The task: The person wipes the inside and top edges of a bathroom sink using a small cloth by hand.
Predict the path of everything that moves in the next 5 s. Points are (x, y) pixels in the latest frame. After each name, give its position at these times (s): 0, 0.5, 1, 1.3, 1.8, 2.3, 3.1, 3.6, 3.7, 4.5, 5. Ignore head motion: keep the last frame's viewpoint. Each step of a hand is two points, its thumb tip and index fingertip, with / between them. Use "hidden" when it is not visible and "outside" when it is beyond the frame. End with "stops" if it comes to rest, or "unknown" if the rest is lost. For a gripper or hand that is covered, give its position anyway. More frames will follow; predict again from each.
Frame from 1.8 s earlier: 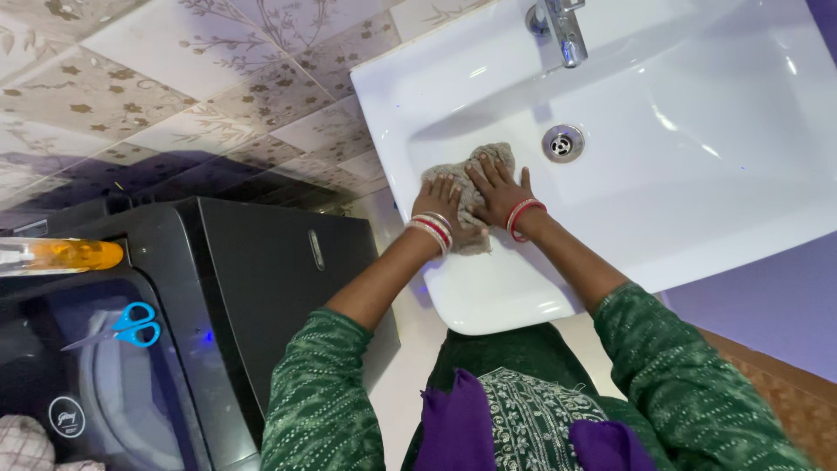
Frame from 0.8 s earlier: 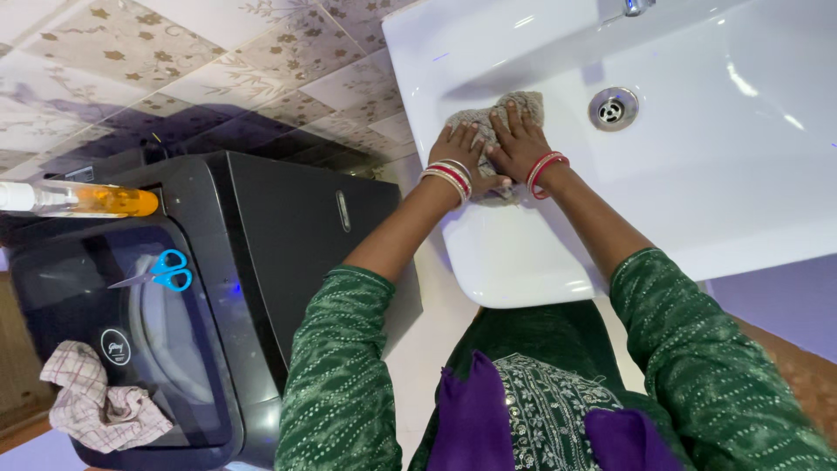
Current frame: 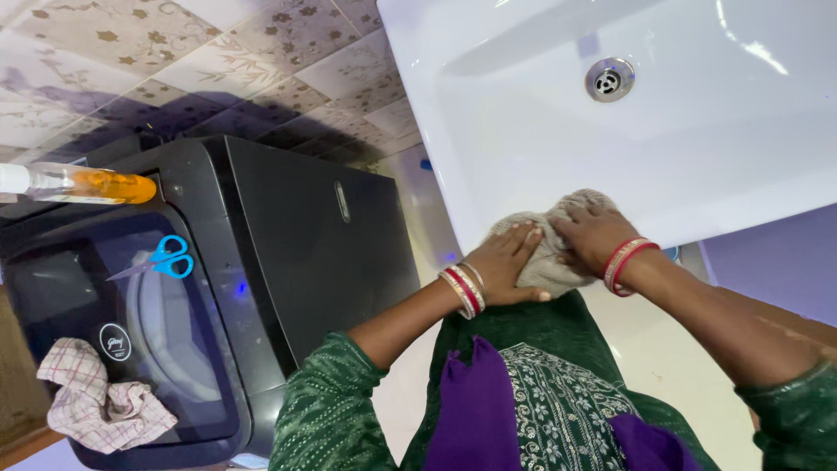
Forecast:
small beige cleaning cloth: (549, 245) (768, 220) (605, 224) (559, 209) (544, 218) (528, 210) outside outside outside outside outside
left hand: (547, 298)/(536, 230) (710, 289)/(744, 193) (597, 269)/(587, 218) (562, 248)/(541, 205) (549, 295)/(522, 223) (516, 276)/(501, 213) outside outside outside outside outside
right hand: (562, 254)/(556, 218) (779, 232)/(779, 182) (594, 265)/(595, 222) (549, 247)/(539, 213) (545, 261)/(536, 225) (515, 255)/(513, 219) outside outside outside outside outside

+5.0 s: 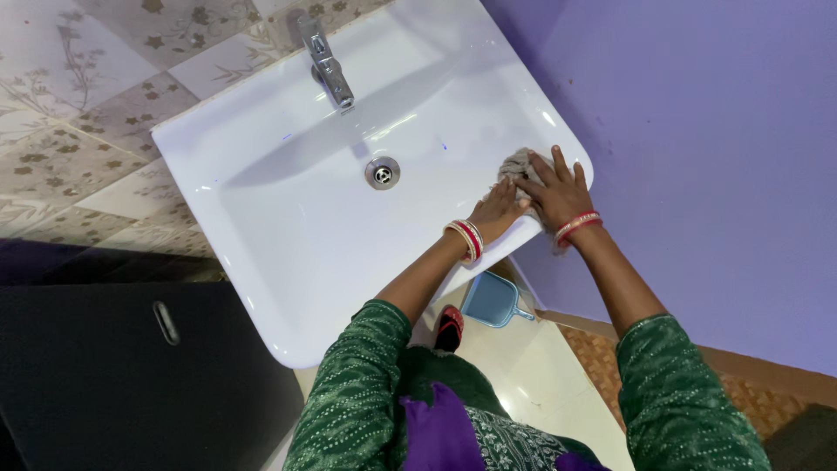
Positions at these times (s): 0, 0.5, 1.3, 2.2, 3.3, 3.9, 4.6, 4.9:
small beige cleaning cloth: (526, 181) (566, 192) (486, 252) (485, 214) (512, 230) (572, 213) (459, 256) (561, 182)
left hand: (530, 206)/(515, 180) (559, 211)/(558, 184) (490, 255)/(490, 224) (489, 224)/(470, 195) (512, 236)/(503, 205) (577, 230)/(576, 192) (463, 280)/(456, 239) (575, 221)/(564, 176)
right hand: (530, 203)/(520, 176) (579, 215)/(579, 182) (484, 272)/(494, 234) (497, 211)/(481, 198) (520, 233)/(515, 210) (577, 223)/(595, 194) (464, 271)/(466, 241) (576, 203)/(569, 173)

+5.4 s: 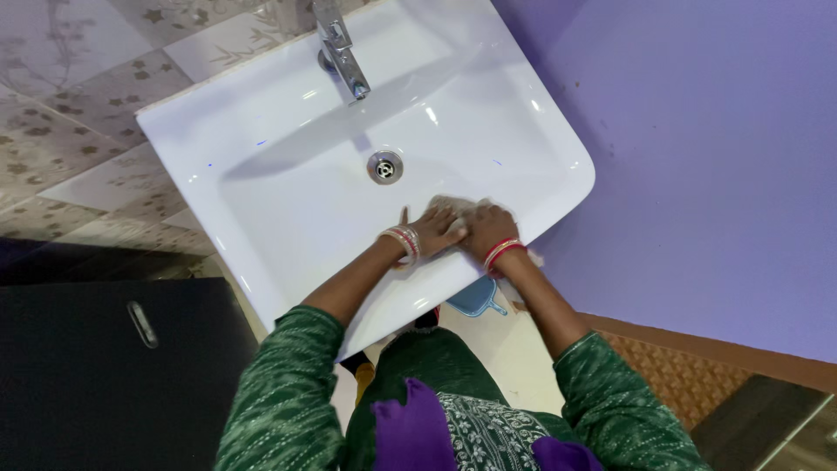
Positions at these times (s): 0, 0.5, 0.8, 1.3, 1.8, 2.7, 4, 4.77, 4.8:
small beige cleaning cloth: (460, 220) (476, 210) (558, 160) (497, 214) (436, 240) (433, 230) (415, 236) (537, 181) (526, 187)
left hand: (464, 237)/(455, 212) (478, 238)/(470, 203) (567, 194)/(556, 150) (497, 233)/(494, 207) (444, 266)/(431, 229) (430, 253)/(425, 223) (417, 259)/(406, 231) (537, 197)/(530, 171) (529, 200)/(522, 176)
right hand: (460, 238)/(469, 219) (484, 223)/(484, 199) (572, 179)/(578, 145) (505, 224)/(515, 199) (449, 243)/(448, 228) (444, 249)/(444, 218) (423, 253)/(422, 227) (544, 195)/(549, 171) (535, 199)/(541, 176)

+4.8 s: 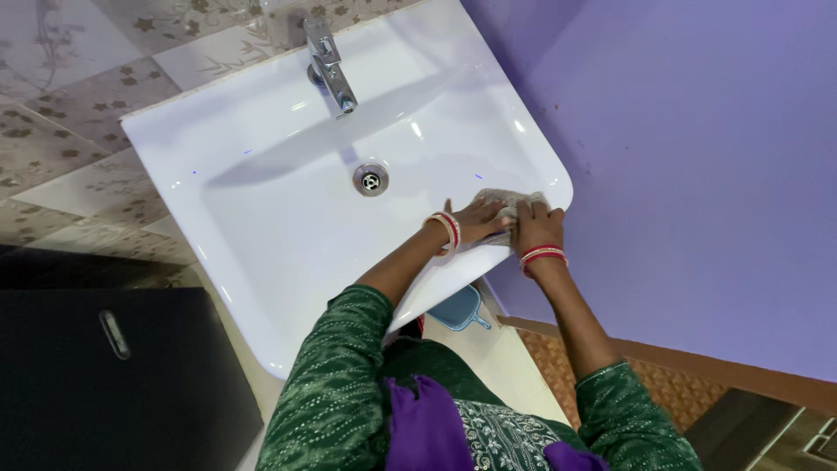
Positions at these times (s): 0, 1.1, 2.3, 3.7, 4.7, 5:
small beige cleaning cloth: (507, 213) (422, 258) (480, 235) (518, 180) (429, 233) (435, 233)
left hand: (510, 226)/(503, 203) (428, 270)/(418, 235) (474, 263)/(475, 225) (524, 214)/(512, 175) (434, 258)/(425, 227) (441, 261)/(431, 228)
right hand: (515, 225)/(521, 203) (436, 268)/(425, 242) (490, 255)/(490, 226) (539, 194)/(532, 168) (441, 241)/(442, 223) (454, 241)/(446, 224)

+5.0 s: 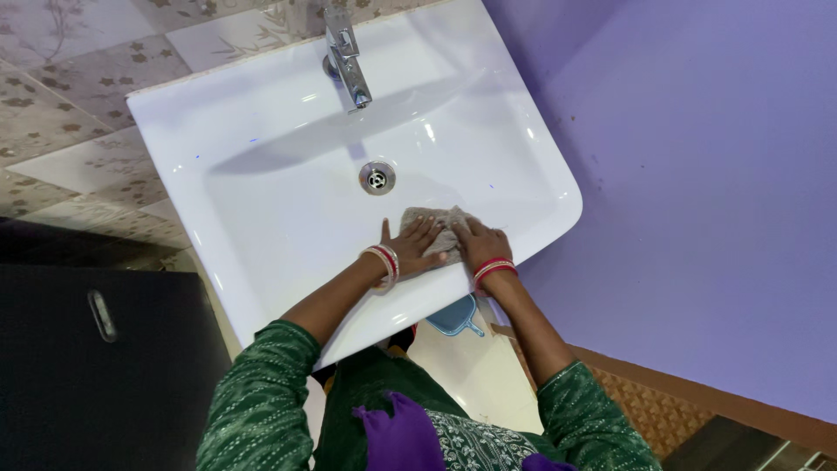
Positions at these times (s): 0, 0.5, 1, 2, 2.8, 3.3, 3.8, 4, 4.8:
small beige cleaning cloth: (442, 232) (539, 197) (428, 218) (543, 196) (344, 261) (522, 198) (481, 211) (394, 236) (523, 199)
left hand: (445, 259)/(439, 225) (540, 228)/(540, 188) (438, 237)/(426, 209) (547, 221)/(541, 188) (354, 288)/(337, 254) (526, 221)/(519, 191) (488, 233)/(479, 204) (404, 255)/(393, 226) (529, 213)/(517, 185)
right hand: (461, 242)/(454, 223) (556, 220)/(565, 190) (437, 221)/(443, 194) (563, 212)/(567, 183) (373, 276)/(357, 243) (540, 216)/(539, 185) (497, 225)/(499, 198) (412, 246)/(409, 219) (528, 212)/(538, 191)

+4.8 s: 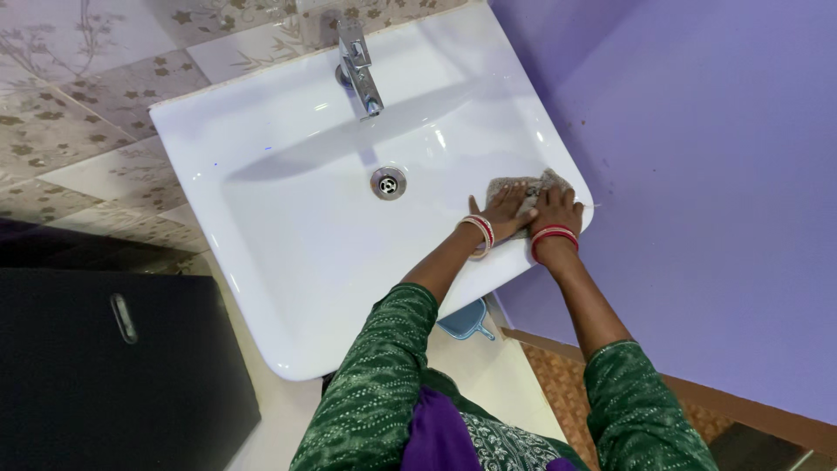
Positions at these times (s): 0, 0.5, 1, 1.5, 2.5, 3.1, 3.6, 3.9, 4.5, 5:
small beige cleaning cloth: (527, 199) (385, 249) (404, 243) (403, 239) (345, 283) (500, 209) (548, 207) (455, 244) (384, 267) (470, 192)
left hand: (533, 213)/(520, 185) (399, 255)/(386, 232) (416, 260)/(401, 231) (414, 255)/(400, 229) (355, 312)/(341, 275) (504, 234)/(495, 201) (550, 237)/(544, 199) (460, 269)/(453, 235) (395, 294)/(384, 256) (482, 218)/(467, 187)
right hand: (532, 212)/(542, 191) (407, 263)/(402, 240) (425, 256)/(421, 233) (423, 254)/(420, 227) (357, 306)/(362, 269) (510, 225)/(514, 202) (549, 232)/(569, 201) (461, 263)/(471, 235) (406, 280)/(404, 258) (485, 213)/(486, 186)

